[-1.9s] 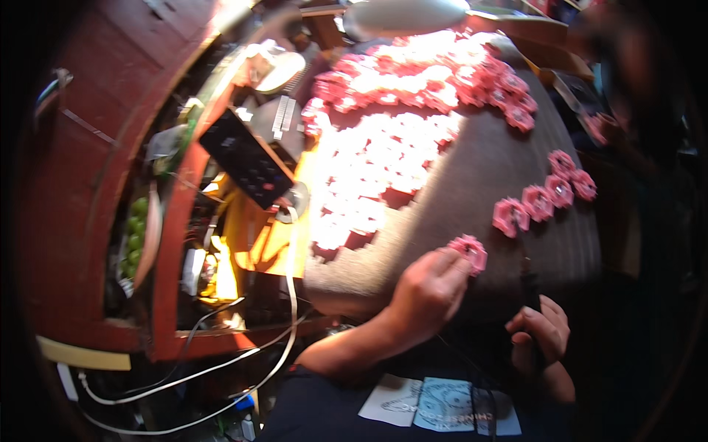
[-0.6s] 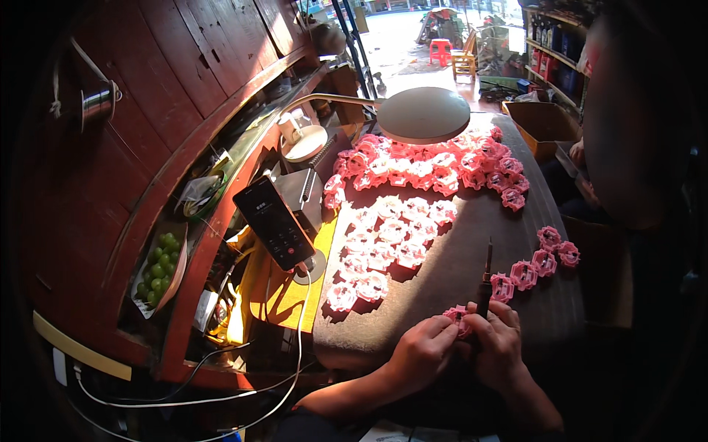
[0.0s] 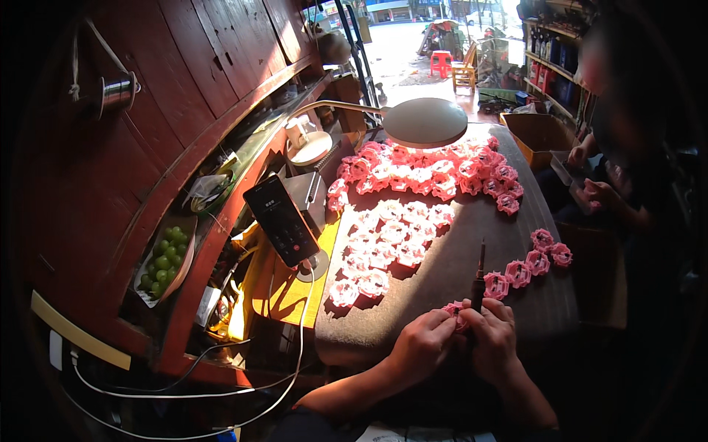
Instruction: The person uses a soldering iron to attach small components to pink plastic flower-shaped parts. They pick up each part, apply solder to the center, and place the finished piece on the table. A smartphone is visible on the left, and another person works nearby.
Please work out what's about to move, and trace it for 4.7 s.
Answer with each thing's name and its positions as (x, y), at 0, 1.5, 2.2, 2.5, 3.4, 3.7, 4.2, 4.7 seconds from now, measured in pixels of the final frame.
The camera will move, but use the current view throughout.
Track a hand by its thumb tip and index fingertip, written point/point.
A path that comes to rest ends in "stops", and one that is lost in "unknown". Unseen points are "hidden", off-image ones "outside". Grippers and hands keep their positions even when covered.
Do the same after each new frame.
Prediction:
soldering iron: (478, 290) (485, 290) (496, 275) (492, 299) (471, 293) (471, 296) (468, 296) (469, 291)
pink plastic flower part: (455, 314) (456, 314) (468, 297) stops
pink plastic flower part: (374, 283) (374, 283) (401, 296) (423, 316) (434, 316) (435, 317) (434, 313) (435, 311)
left hand: (456, 336)/(457, 323) (450, 334)/(456, 323) (405, 321)/(401, 302) (431, 335)/(424, 317) (423, 333)/(431, 321) (433, 340)/(440, 326) (425, 335)/(437, 317) (437, 331)/(444, 319)
right hand: (458, 333)/(462, 314) (458, 333)/(465, 310) (475, 313)/(476, 292) (460, 337)/(469, 321) (457, 329)/(448, 313) (456, 333)/(447, 317) (441, 335)/(441, 317) (445, 328)/(449, 310)

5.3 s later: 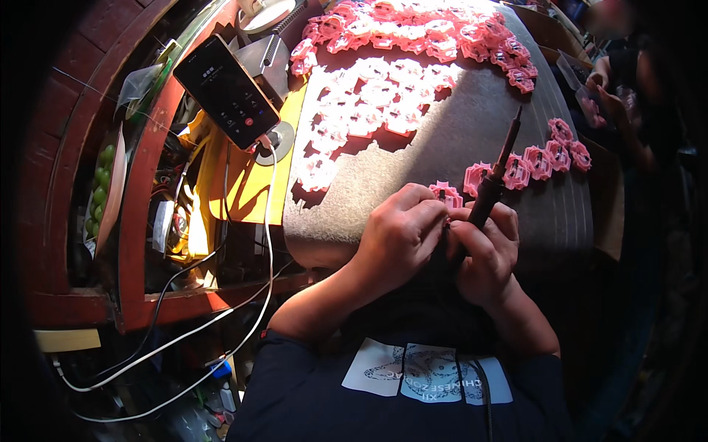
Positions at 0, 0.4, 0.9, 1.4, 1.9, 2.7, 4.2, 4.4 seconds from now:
soldering iron: (489, 193) (481, 187) (500, 225) (481, 267) (478, 269) (509, 248) hidden hidden
pink plastic flower part: (446, 199) (445, 198) (447, 201) (447, 201) (446, 201) (447, 202) (426, 196) (431, 200)
left hand: (440, 219)/(447, 208) (439, 220)/(445, 208) (436, 221)/(443, 211) (435, 223)/(443, 213) (435, 222)/(442, 212) (430, 220)/(439, 208) (395, 211)/(408, 204) (398, 211)/(410, 205)
right hand: (452, 230)/(459, 223) (450, 229)/(454, 214) (483, 311)/(505, 243) (480, 306)/(484, 284) (478, 307)/(481, 287) (481, 291)/(503, 270) unknown

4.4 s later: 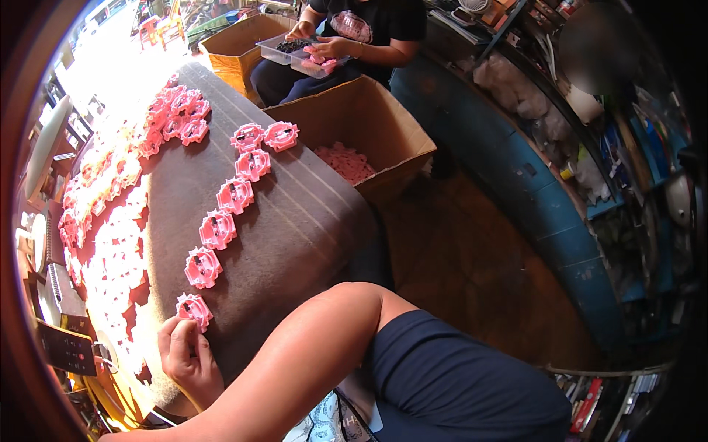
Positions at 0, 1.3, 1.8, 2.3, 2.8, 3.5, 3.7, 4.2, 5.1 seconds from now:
soldering iron: hidden (199, 272) (182, 275) (204, 263) (195, 286) (187, 274) (197, 268) (206, 287) (248, 338)
pink plastic flower part: (194, 311) (197, 307) (193, 303) (204, 266) stops
pink plastic flower part: (136, 354) (136, 354) (137, 352) (190, 318) (191, 319) (191, 314) (194, 314) (188, 313) (195, 312)
left hand: (194, 332)/(193, 323) (217, 320)/(204, 309) (154, 354)/(136, 348) (213, 339)/(187, 311) (214, 337)/(193, 315) (216, 327)/(208, 313) (216, 328)/(206, 317) (213, 323)/(204, 314) (209, 324)/(202, 315)

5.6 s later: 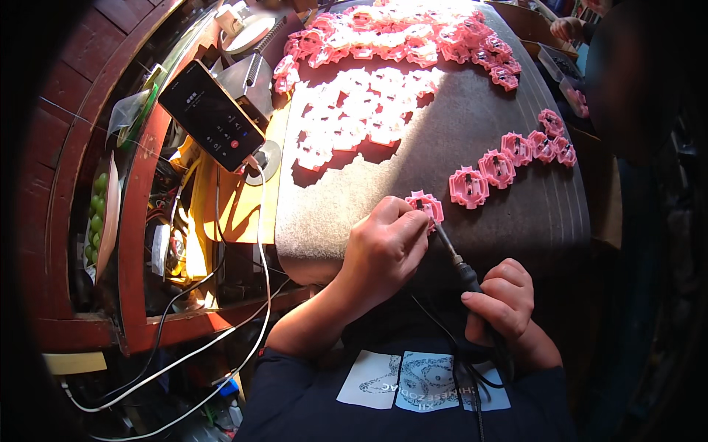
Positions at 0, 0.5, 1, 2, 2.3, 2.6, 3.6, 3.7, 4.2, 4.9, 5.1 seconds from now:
soldering iron: (467, 276) (465, 278) (466, 277) (471, 272) (481, 231) (463, 191) (438, 185) (436, 184) (447, 184) (444, 165) (466, 150)
pink plastic flower part: (424, 210) (424, 211) (424, 210) (423, 212) (423, 211) (423, 212) (415, 206) (414, 205) (419, 206) (422, 200) (446, 183)
pink plastic flower part: (386, 129) (386, 129) (386, 129) (386, 129) (386, 129) (386, 129) (386, 129) (386, 129) (386, 129) (367, 140) (373, 137)
left hand: (423, 229)/(427, 220) (422, 230)/(426, 221) (422, 232)/(427, 220) (423, 233)/(427, 220) (423, 233)/(427, 220) (421, 233)/(428, 220) (423, 232)/(422, 224) (423, 231)/(421, 224) (430, 232)/(426, 224) (391, 166)/(387, 147) (395, 157)/(387, 138)
right hand: (465, 304)/(464, 294) (463, 305)/(463, 295) (464, 305)/(465, 294) (468, 297)/(470, 288) (466, 263)/(469, 247) (442, 241)/(442, 214) (432, 232)/(419, 206) (432, 232)/(419, 207) (436, 229)/(427, 209) (442, 212)/(425, 188) (462, 197)/(448, 170)

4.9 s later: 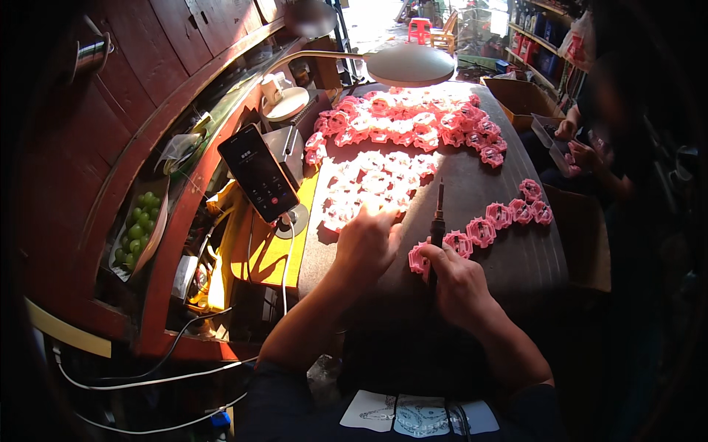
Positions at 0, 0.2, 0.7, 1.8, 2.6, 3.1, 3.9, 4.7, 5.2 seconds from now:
soldering iron: (438, 231) (456, 219) (450, 243) (452, 235) (458, 265) (455, 306) (449, 314) (450, 312) (468, 286)
pink plastic flower part: (420, 259) (440, 245) (462, 235) stops
pink plastic flower part: (379, 210) (383, 209) (420, 257) stops
left hand: (397, 232)/(394, 217) (400, 227)/(394, 210) (418, 282)/(420, 271) (420, 283)/(428, 268) (418, 280)/(421, 271) stops
right hand: (436, 269)/(423, 249) (454, 257)/(442, 235) (435, 282)/(430, 264) (430, 278)/(436, 258) (437, 300)/(444, 288) (452, 344)/(455, 316) (447, 343)/(447, 323) (450, 345)/(450, 323) (458, 312)/(464, 294)

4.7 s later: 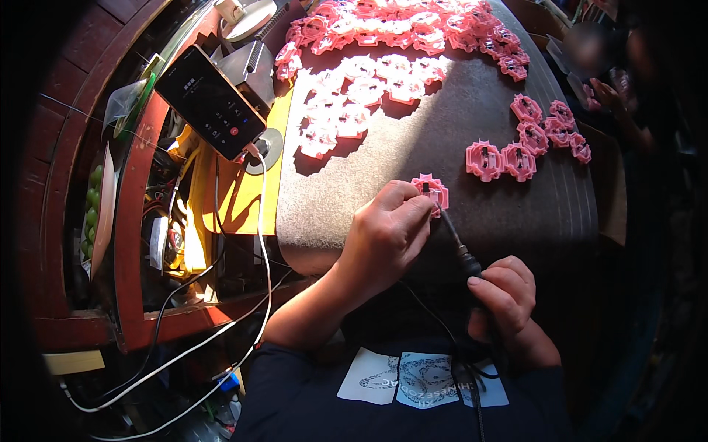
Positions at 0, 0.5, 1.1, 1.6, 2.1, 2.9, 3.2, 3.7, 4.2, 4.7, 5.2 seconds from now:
soldering iron: (470, 265) (492, 231) (478, 171) (449, 159) (453, 164) (450, 163) (451, 163) (455, 163) (456, 148) (463, 171) (462, 171)
pink plastic flower part: (429, 194) (430, 195) (428, 194) (430, 196) (431, 198) (432, 193) (432, 192) (434, 190) (432, 182) (457, 160) (457, 160)
pink plastic flower part: (317, 139) (317, 139) (317, 139) (317, 139) (317, 139) (317, 139) (317, 139) (317, 139) (320, 143) (414, 198) (416, 200)
left hand: (425, 219)/(431, 206) (425, 218)/(431, 205) (426, 217)/(432, 205) (429, 218)/(432, 204) (431, 221)/(430, 210) (435, 218)/(432, 207) (438, 219)/(435, 206) (439, 219)/(435, 201) (330, 166)/(321, 149) (411, 223)/(409, 209) (416, 225)/(415, 212)
right hand: (468, 307)/(469, 281) (478, 262)/(489, 245) (452, 231)/(454, 201) (436, 222)/(433, 187) (436, 220)/(432, 189) (437, 218)/(433, 192) (440, 216)/(434, 191) (440, 214)/(438, 191) (446, 194)/(440, 168) (434, 220)/(438, 199) (439, 220)/(435, 200)

